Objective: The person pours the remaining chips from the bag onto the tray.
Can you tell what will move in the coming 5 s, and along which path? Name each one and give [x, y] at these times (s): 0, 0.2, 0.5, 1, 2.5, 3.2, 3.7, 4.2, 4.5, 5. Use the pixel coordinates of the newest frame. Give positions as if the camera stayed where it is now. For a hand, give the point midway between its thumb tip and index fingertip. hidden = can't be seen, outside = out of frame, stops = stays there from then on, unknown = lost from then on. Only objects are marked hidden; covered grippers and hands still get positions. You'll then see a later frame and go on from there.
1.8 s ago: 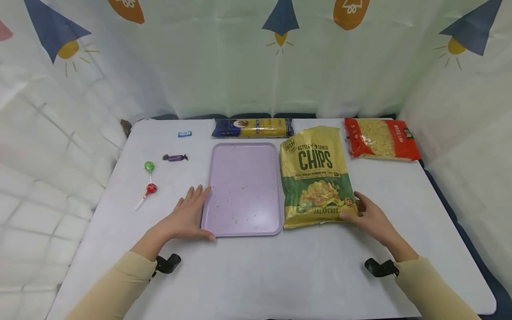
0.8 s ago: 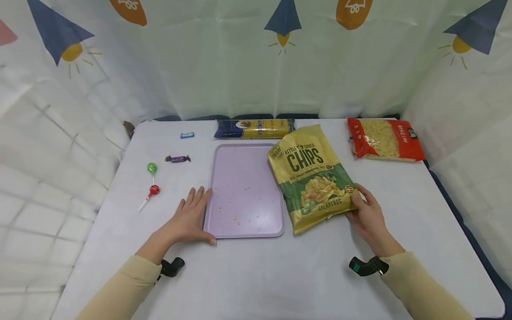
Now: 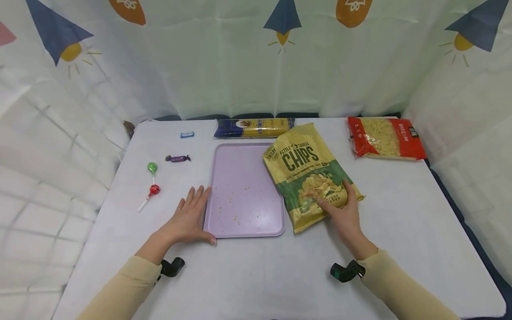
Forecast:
yellow and green chips bag: [310, 178] [316, 177] [326, 175] [326, 173] [282, 178] [286, 175] [284, 175] [282, 180] [282, 180] [277, 174]
right hand: [328, 190] [335, 189] [344, 184] [348, 179] [304, 164] [304, 158] [302, 160] [298, 162] [298, 161] [290, 156]

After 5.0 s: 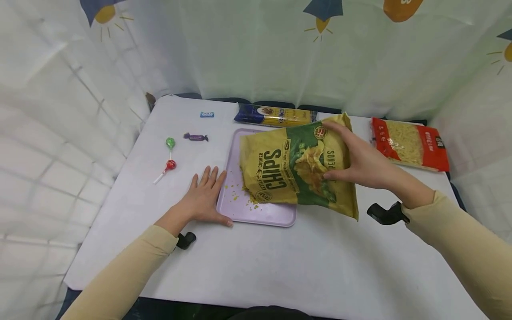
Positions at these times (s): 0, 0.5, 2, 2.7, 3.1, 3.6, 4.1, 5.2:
yellow and green chips bag: [301, 166] [304, 159] [304, 148] [306, 149] [307, 151] [307, 162] stops
right hand: [317, 149] [319, 141] [323, 138] [325, 142] [325, 141] [324, 146] [320, 143] [318, 143]

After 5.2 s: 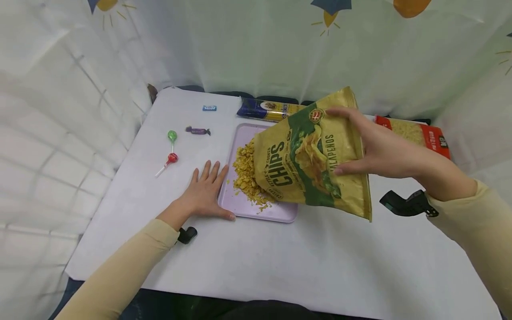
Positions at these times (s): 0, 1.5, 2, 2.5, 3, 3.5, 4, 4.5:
yellow and green chips bag: [313, 157] [308, 151] [306, 151] [310, 151] [312, 153] [315, 149] [313, 140] [311, 140]
right hand: [324, 141] [326, 134] [324, 134] [325, 133] [331, 132] [334, 129] [331, 122] [329, 121]

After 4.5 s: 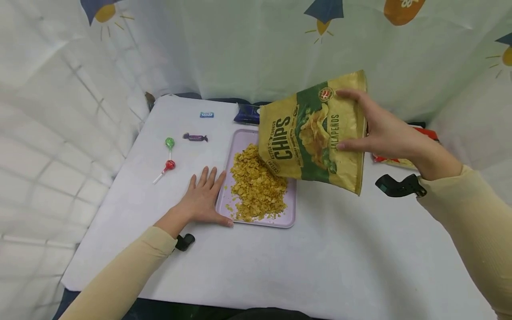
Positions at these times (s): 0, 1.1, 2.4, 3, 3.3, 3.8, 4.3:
yellow and green chips bag: [314, 133] [306, 133] [311, 134] [311, 138] [313, 135] [313, 123] [306, 115]
right hand: [332, 118] [321, 120] [331, 118] [329, 120] [333, 116] [329, 105] [318, 96]

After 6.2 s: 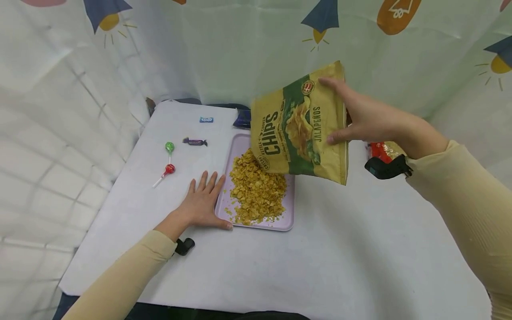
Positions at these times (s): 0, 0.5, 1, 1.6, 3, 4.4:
yellow and green chips bag: [301, 125] [303, 132] [299, 140] [304, 124] [298, 132] [305, 132]
right hand: [315, 109] [316, 114] [312, 123] [310, 100] [307, 115] [316, 116]

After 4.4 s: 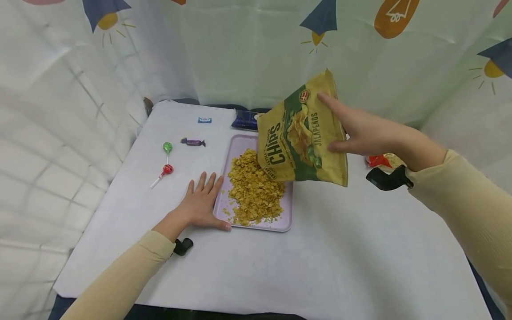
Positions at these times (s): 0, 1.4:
yellow and green chips bag: [304, 133] [288, 134]
right hand: [315, 117] [286, 102]

